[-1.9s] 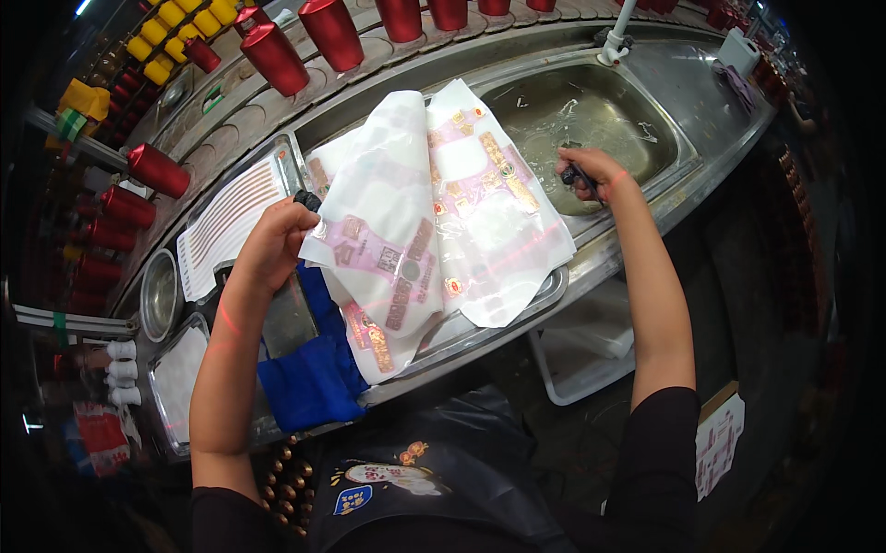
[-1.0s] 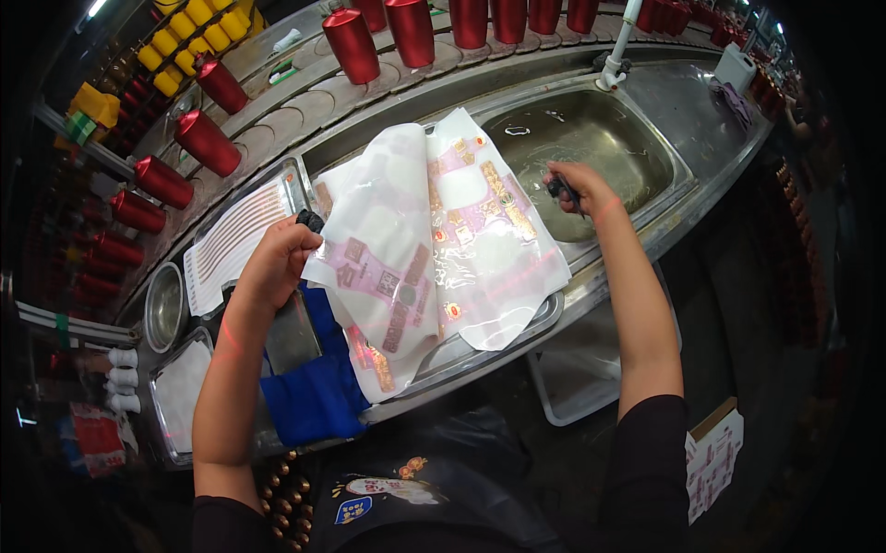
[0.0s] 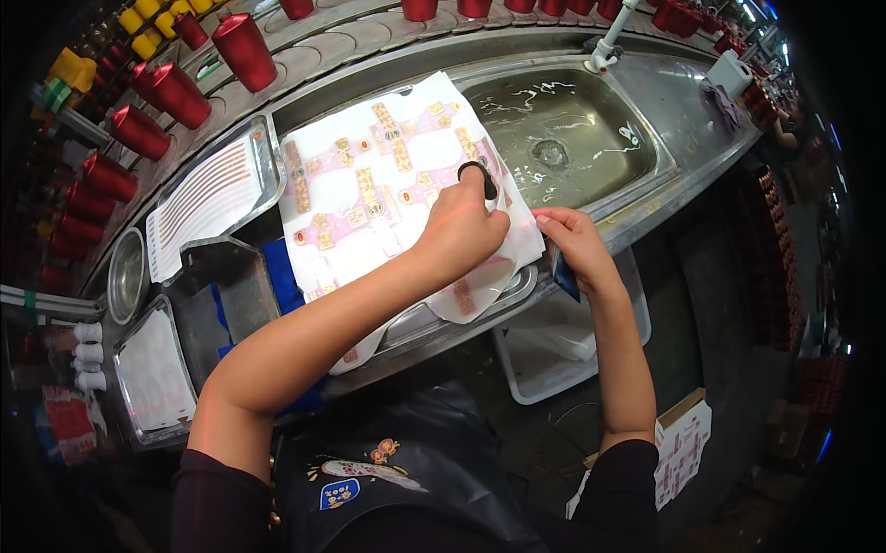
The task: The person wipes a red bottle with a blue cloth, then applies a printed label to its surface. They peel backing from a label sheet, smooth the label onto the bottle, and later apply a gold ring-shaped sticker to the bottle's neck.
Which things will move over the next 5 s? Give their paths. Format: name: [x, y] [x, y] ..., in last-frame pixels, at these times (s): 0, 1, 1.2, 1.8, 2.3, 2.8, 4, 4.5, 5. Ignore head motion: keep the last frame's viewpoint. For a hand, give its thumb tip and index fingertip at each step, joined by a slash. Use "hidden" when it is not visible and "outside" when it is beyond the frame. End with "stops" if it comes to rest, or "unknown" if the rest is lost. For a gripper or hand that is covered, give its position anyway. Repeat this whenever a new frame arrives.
blue squeegee card: [565, 274] [566, 261] [567, 217] [556, 174] [561, 179] [515, 199] [554, 275] [566, 266] [554, 180]
pink and gold printed label sheets: [395, 207] [387, 210] [414, 217] [333, 209] [319, 213] [331, 209] [396, 208] [395, 209] [388, 203]
left hand: [494, 209]/[484, 195] [483, 206]/[475, 210] [420, 186]/[415, 191] [241, 159]/[229, 167] [217, 160]/[202, 170] [254, 162]/[264, 157] [527, 215]/[497, 217] [503, 210]/[485, 208] [345, 175]/[344, 170]
right hand: [535, 218]/[523, 217] [541, 196]/[538, 200] [550, 164]/[551, 166] [518, 127]/[516, 148] [561, 137]/[568, 137] [450, 154]/[454, 177] [524, 225]/[518, 220] [530, 222]/[527, 216] [556, 148]/[562, 153]

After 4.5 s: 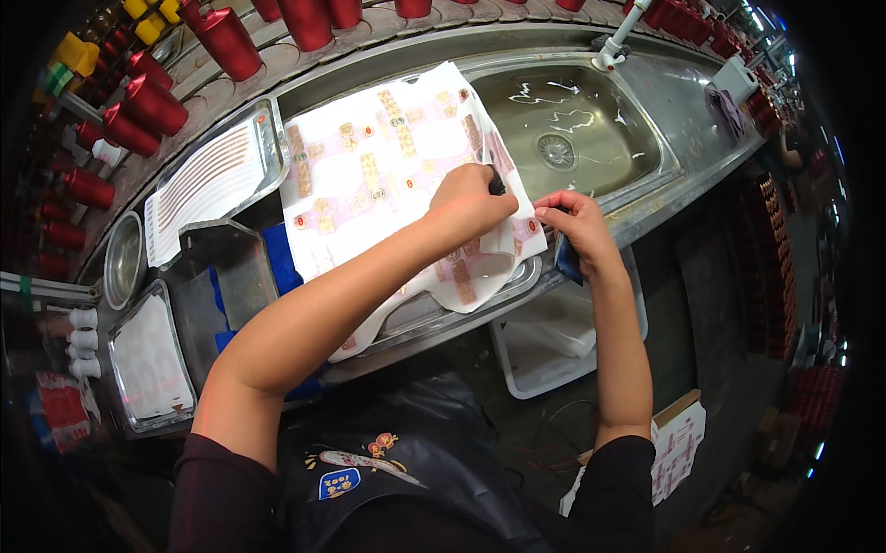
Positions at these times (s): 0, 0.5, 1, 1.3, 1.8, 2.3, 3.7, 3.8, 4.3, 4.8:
blue squeegee card: [569, 260] [558, 174] [512, 140] [558, 175] [539, 150] [563, 258] [565, 257] [566, 257] [556, 257] [555, 183]
pink and gold printed label sheets: [399, 196] [393, 189] [354, 191] [341, 191] [379, 191] [402, 188] [396, 193] [395, 194] [391, 194] [385, 183]
left hand: [509, 200]/[489, 199] [350, 159]/[350, 153] [287, 171]/[290, 166] [261, 180]/[261, 173] [347, 198]/[346, 195] [507, 200]/[502, 195] [520, 207]/[500, 210] [520, 207]/[498, 210] [502, 197]/[493, 204] [343, 173]/[332, 170]
right hand: [535, 214]/[531, 209] [562, 142]/[567, 148] [482, 89]/[480, 99] [545, 141]/[543, 153] [517, 101]/[516, 106] [529, 207]/[523, 199] [534, 213]/[525, 206] [533, 210]/[525, 203] [533, 211]/[529, 204] [561, 143]/[573, 145]

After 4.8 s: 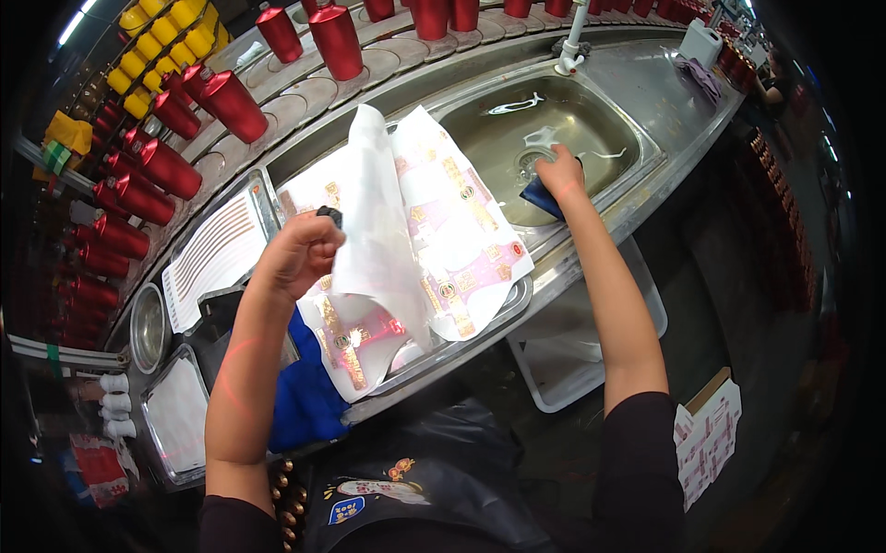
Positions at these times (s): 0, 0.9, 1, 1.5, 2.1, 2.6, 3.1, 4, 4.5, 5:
blue squeegee card: [541, 198] [543, 186] [507, 173] [529, 175] [527, 181] [488, 183] [567, 227] [563, 205] [489, 215] [413, 232]
pink and gold printed label sheets: [371, 235] [359, 255] [361, 251] [357, 253] [371, 253] [386, 239] [383, 247] [374, 263] stops
left hand: [332, 232]/[322, 231] [302, 267]/[297, 261] [307, 267]/[306, 260] [310, 272]/[307, 268] [337, 266]/[337, 267] [415, 252]/[417, 255] [436, 295]/[422, 271] [329, 314]/[319, 301] [161, 377]/[161, 377] [222, 454]/[215, 450]
right hand: [539, 158]/[552, 157] [509, 162]/[514, 180] [463, 147]/[473, 167] [528, 133]/[537, 132] [501, 137]/[512, 146] [437, 142]/[439, 155] [526, 185]/[526, 191] [531, 181]/[531, 183] [491, 180]/[474, 189] [405, 197]/[389, 199]

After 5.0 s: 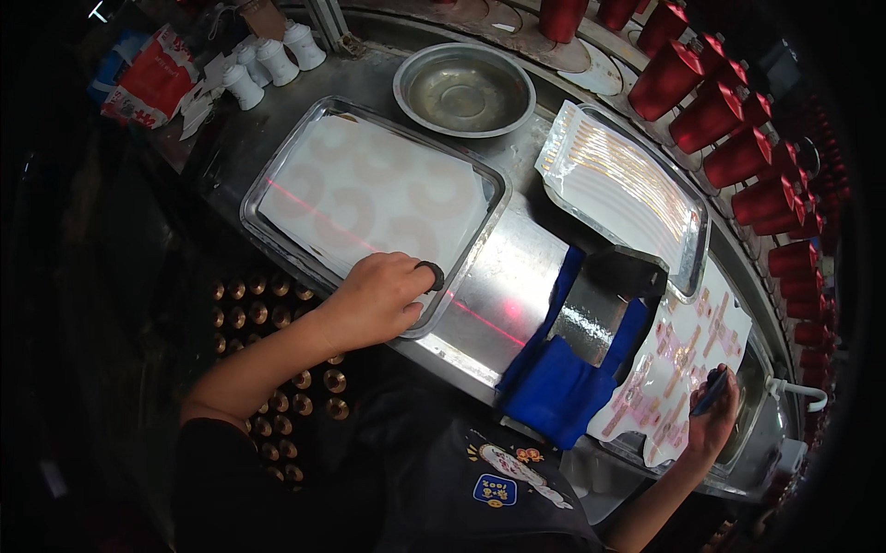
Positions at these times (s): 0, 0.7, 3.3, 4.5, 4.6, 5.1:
blue squeegee card: [710, 394] [705, 439] hidden [413, 171] [417, 190] [452, 221]
red metallic bottle: hidden hidden [592, 66] [417, 121] [423, 138] [423, 152]
left hand: [413, 302]/[413, 292] [420, 291]/[423, 287] [619, 42]/[602, 39] [397, 24]/[412, 39] [405, 36]/[421, 64] [389, 140]/[412, 92]
right hand: [731, 386]/[726, 369] [732, 419]/[723, 409] [664, 501]/[674, 497] [412, 117]/[451, 113] [401, 156]/[464, 122] [469, 166]/[467, 171]

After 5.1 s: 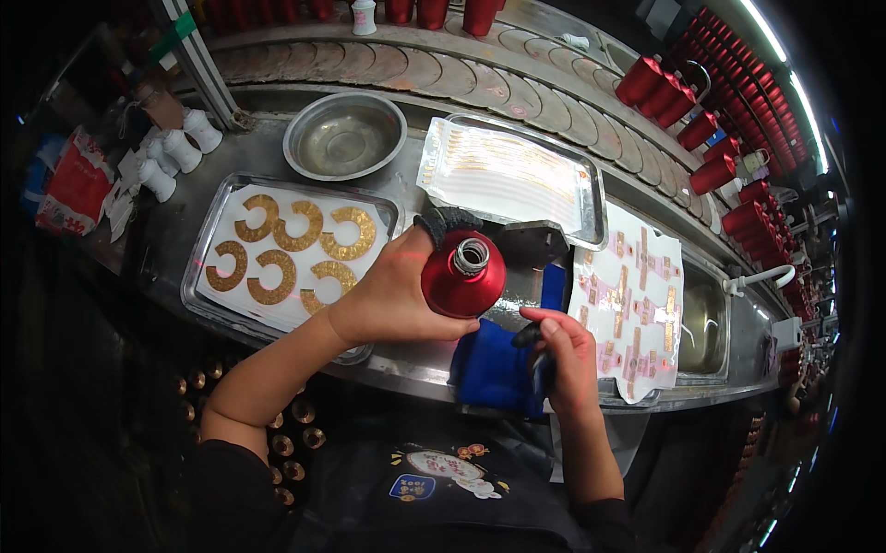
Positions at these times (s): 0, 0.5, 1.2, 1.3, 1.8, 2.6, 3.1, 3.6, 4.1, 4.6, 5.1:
blue squeegee card: [539, 380] [529, 378] [566, 336] [568, 337] [570, 342] [375, 421] [528, 466] [553, 395] [526, 407] stops
red metallic bottle: [464, 279] [499, 316] [483, 309] [483, 309] [483, 309] [483, 309] [483, 309] [483, 309] [494, 316] stops
gold ring-shaped sticker: [256, 218] [256, 218] [252, 218] [251, 215] [231, 208] [304, 328] [518, 375] [516, 337] [513, 338] stops
left hand: [469, 328]/[465, 241] [486, 352]/[501, 260] [232, 227]/[212, 215] [230, 226]/[209, 216] [217, 215]/[198, 212] [282, 335]/[257, 292] [466, 406]/[443, 373] [459, 356]/[433, 300] [488, 373]/[477, 307] [488, 369]/[478, 306] [481, 369]/[477, 304]
right hand: [542, 323]/[526, 307] [517, 329]/[517, 294] [588, 302]/[566, 292] [589, 305]/[568, 295] [588, 309]/[571, 300] [340, 363]/[329, 337] [539, 408]/[567, 361] [551, 353]/[569, 288] [520, 365]/[561, 295] [529, 361]/[556, 296] [526, 359]/[550, 297]

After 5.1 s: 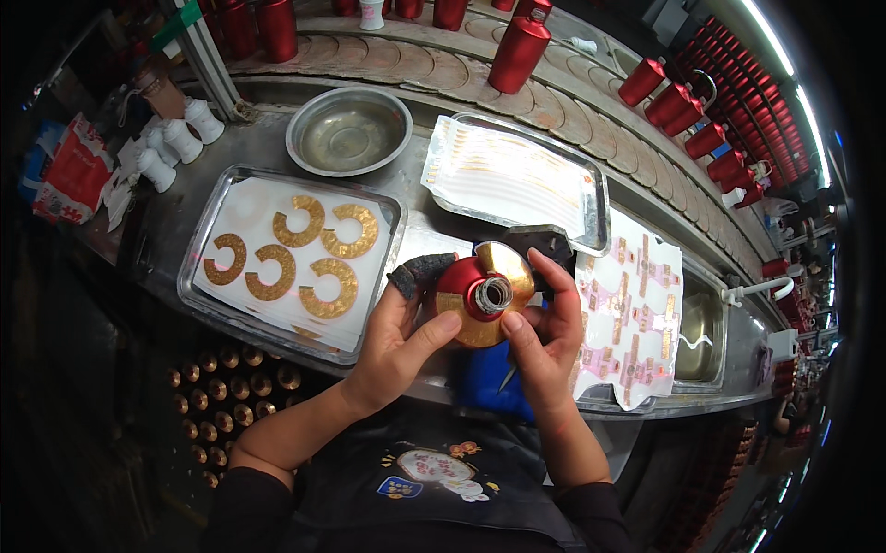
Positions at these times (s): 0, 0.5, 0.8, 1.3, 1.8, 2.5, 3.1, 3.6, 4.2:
blue squeegee card: [508, 376] [512, 374] [515, 379] [508, 381] [512, 381] [511, 380] [526, 361] [525, 366] [516, 377]
red metallic bottle: [479, 296] [481, 297] [479, 297] [475, 299] [475, 298] [481, 295] [467, 288] [459, 303] [461, 308]
left hand: [455, 318]/[454, 258] [460, 312]/[455, 260] [468, 324]/[456, 262] [470, 330]/[453, 261] [482, 336]/[458, 264] [461, 365]/[446, 304] [499, 351]/[459, 270] [471, 383]/[475, 264] [479, 381]/[450, 278]
right hand: [505, 318]/[530, 259] [508, 316]/[529, 261] [501, 326]/[528, 262] [494, 331]/[526, 260] [500, 324]/[526, 262] [500, 323]/[529, 261] [508, 309]/[517, 244] [503, 315]/[520, 246] [489, 333]/[515, 247]

